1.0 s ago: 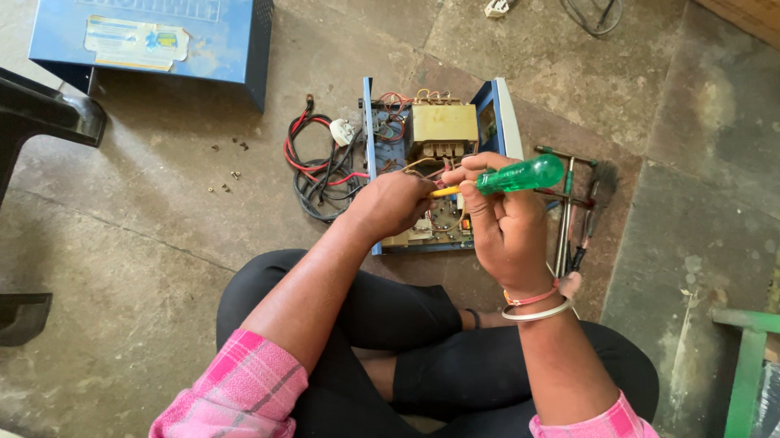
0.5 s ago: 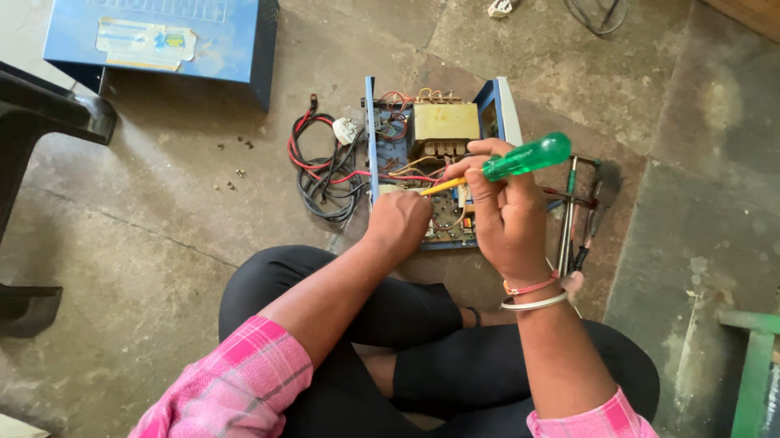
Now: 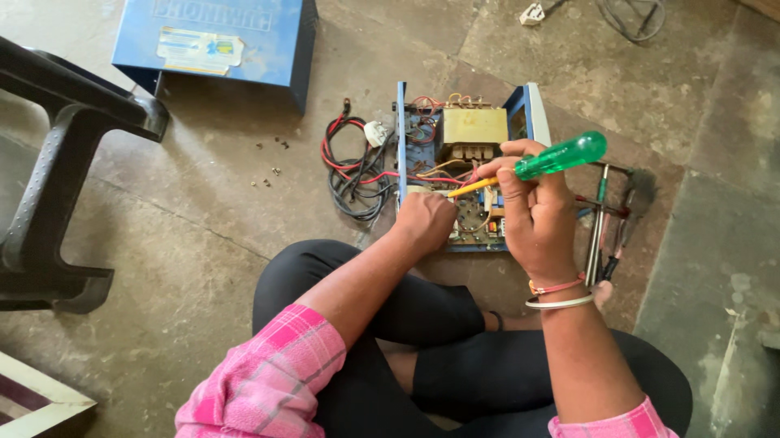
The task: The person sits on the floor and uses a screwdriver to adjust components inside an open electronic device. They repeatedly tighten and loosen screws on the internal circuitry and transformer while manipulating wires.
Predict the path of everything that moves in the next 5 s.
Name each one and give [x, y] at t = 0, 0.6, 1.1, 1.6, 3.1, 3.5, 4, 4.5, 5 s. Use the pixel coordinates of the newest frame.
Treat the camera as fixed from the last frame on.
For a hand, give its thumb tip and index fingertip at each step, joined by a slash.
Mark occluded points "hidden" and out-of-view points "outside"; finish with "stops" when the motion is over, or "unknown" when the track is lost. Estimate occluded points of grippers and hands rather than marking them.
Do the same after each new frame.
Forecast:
green-handled screwdriver with yellow shaft: [526, 168] [538, 167] [547, 163] [555, 159] [501, 132] [521, 148] [490, 129] [482, 141] [483, 161]
left hand: [443, 220]/[440, 224] [441, 224]/[439, 226] [360, 168]/[352, 171] [268, 192]/[261, 190] [460, 189]/[469, 172] [455, 192]/[469, 173] [462, 188]/[461, 176] [461, 186]/[457, 177] [461, 195]/[452, 183]
right hand: [504, 168]/[506, 150] [514, 166]/[518, 148] [523, 164]/[525, 146] [529, 160]/[530, 142] [513, 81]/[511, 126] [576, 113]/[524, 153] [536, 120]/[503, 110] [466, 154]/[465, 149] [463, 180]/[467, 160]

